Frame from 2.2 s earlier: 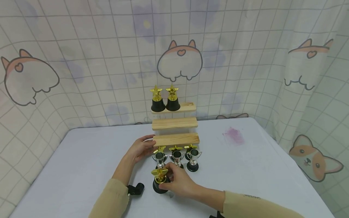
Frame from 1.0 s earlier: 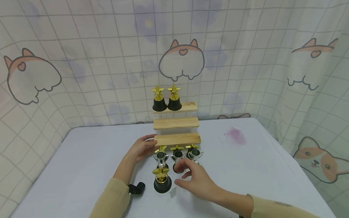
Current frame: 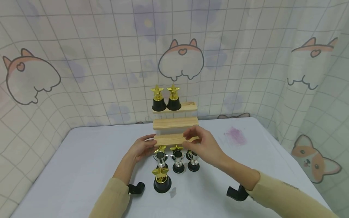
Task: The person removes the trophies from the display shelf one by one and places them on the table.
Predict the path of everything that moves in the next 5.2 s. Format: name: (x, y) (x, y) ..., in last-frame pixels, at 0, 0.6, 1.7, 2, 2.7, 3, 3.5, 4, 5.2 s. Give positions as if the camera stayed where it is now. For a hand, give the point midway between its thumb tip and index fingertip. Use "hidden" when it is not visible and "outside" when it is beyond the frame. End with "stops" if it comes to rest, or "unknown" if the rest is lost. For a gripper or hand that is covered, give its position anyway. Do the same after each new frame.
gold star trophy with black base: (174, 99) (174, 99) (174, 99) (174, 99) (173, 99) (173, 99) (174, 99) (175, 99) (182, 112)
right hand: (183, 138) (185, 123) (180, 100) (177, 97) (173, 97) (173, 97) (174, 97) (175, 97) (180, 110)

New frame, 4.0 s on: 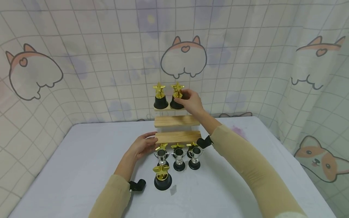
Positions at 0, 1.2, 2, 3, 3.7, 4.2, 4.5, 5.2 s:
gold star trophy with black base: (177, 97) (184, 110) (186, 122) (187, 141) (191, 159) (187, 168) (185, 173) (182, 178)
right hand: (177, 95) (182, 108) (184, 119) (187, 137) (189, 154) (185, 163) (183, 168) (181, 173)

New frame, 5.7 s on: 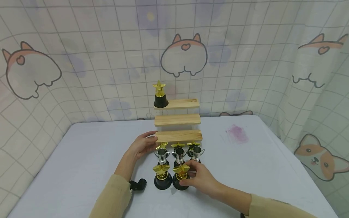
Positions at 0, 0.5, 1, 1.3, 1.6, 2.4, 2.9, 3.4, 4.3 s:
right hand: (180, 173) (180, 171) (187, 168) (189, 160) (190, 149) (186, 118) (178, 103) (171, 98) (160, 95)

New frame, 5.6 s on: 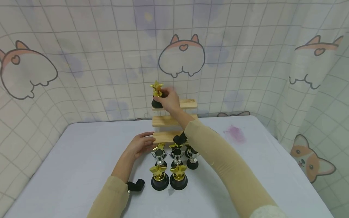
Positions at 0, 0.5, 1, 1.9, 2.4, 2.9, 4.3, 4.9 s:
gold star trophy with black base: (158, 96) (158, 95) (162, 97) (174, 113) (177, 119) (182, 125) (206, 144) (205, 157)
right hand: (158, 95) (158, 94) (161, 96) (173, 110) (175, 118) (180, 123) (204, 141) (204, 151)

